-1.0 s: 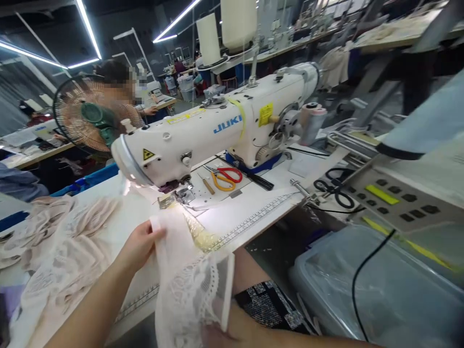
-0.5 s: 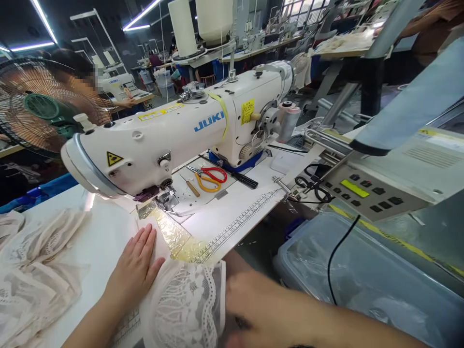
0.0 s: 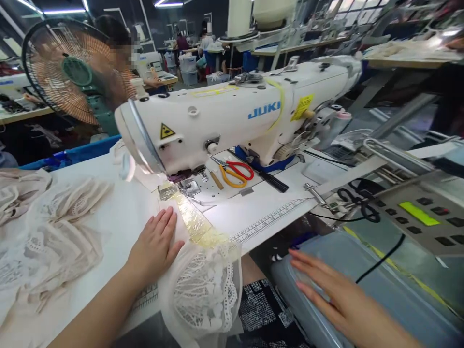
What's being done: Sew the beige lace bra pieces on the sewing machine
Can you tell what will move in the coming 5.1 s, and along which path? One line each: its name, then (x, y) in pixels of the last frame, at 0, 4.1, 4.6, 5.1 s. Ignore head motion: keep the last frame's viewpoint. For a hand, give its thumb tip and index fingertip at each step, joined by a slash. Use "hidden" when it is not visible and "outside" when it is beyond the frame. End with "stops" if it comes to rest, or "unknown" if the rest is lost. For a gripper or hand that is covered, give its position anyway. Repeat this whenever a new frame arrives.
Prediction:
beige lace bra piece: (199, 290) (224, 269) (210, 266) (193, 254)
left hand: (180, 241)/(176, 215) (198, 231)/(196, 215) (195, 234)/(198, 219) (192, 234)/(199, 219)

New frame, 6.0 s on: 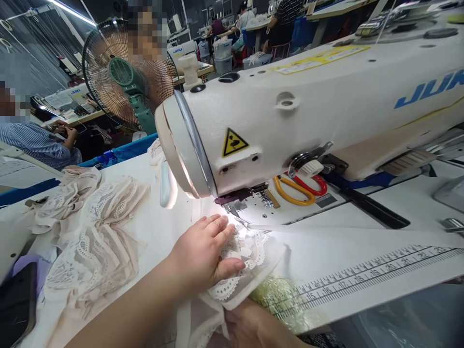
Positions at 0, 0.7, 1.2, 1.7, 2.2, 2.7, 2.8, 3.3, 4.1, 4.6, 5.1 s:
beige lace bra piece: (228, 288) (213, 277) (206, 274) (203, 280) (195, 287) (202, 296) (203, 292) (198, 278) (191, 267) (187, 258) (185, 247)
left hand: (246, 270)/(233, 226) (242, 257)/(227, 219) (238, 246)/(221, 211) (210, 246)/(223, 232) (209, 258)/(222, 250) (242, 273)/(240, 246) (240, 267)/(239, 243) (226, 241)/(232, 234) (227, 240)/(232, 228) (220, 227)/(228, 218) (210, 215)/(216, 204)
right hand: (217, 287)/(192, 308) outside/(187, 284) (214, 329)/(194, 269) (267, 275)/(247, 245) (248, 246)/(242, 248) (250, 250)/(243, 251) (250, 248)/(241, 247) (249, 228)/(239, 230) (247, 232)/(239, 234) (257, 234)/(243, 237) (257, 235)/(244, 238)

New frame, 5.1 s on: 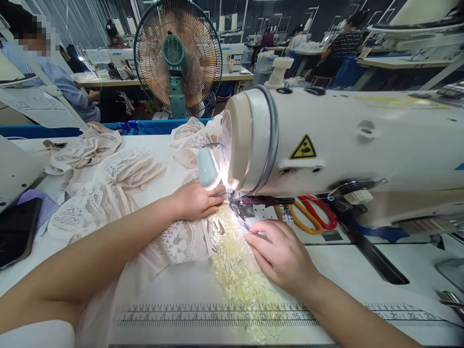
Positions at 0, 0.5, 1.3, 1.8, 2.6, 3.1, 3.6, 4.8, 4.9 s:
beige lace bra piece: (185, 230) (178, 244) (207, 239) (207, 240) (208, 243) (209, 243) (208, 240) (211, 229) (211, 229)
left hand: (218, 210)/(224, 202) (200, 226)/(196, 232) (202, 219)/(211, 211) (219, 223)/(222, 223) (231, 234)/(232, 217) (230, 227)/(230, 217) (229, 222)/(231, 213) (199, 257)/(210, 208) (198, 255)/(210, 207)
right hand: (260, 242)/(246, 241) (246, 280)/(227, 269) (229, 268)/(229, 235) (234, 264)/(233, 233) (236, 263)/(232, 238) (234, 258)/(235, 230) (232, 253)/(231, 229) (249, 256)/(237, 247) (249, 256)/(237, 245)

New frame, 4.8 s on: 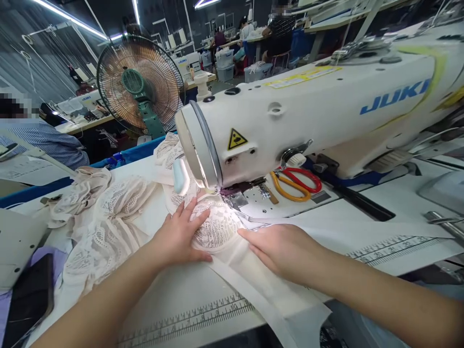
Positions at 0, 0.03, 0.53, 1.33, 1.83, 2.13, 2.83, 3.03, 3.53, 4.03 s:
beige lace bra piece: (214, 230) (214, 230) (205, 211) (204, 202) (204, 204) (201, 200) (202, 196) (201, 196) (203, 193) (199, 189)
left hand: (210, 260)/(208, 211) (209, 258)/(208, 210) (201, 233)/(202, 196) (196, 216)/(194, 196) (240, 253)/(226, 220) (236, 249)/(225, 215) (264, 290)/(257, 258) (256, 286)/(255, 256) (235, 248)/(242, 240) (226, 230)/(232, 226)
right hand: (254, 244)/(242, 239) (253, 243)/(242, 238) (236, 238)/(232, 215) (244, 252)/(236, 223) (276, 273)/(265, 269) (275, 270)/(266, 267) (283, 263)/(270, 267) (281, 264)/(270, 265) (262, 249)/(254, 245) (249, 242)/(240, 221)

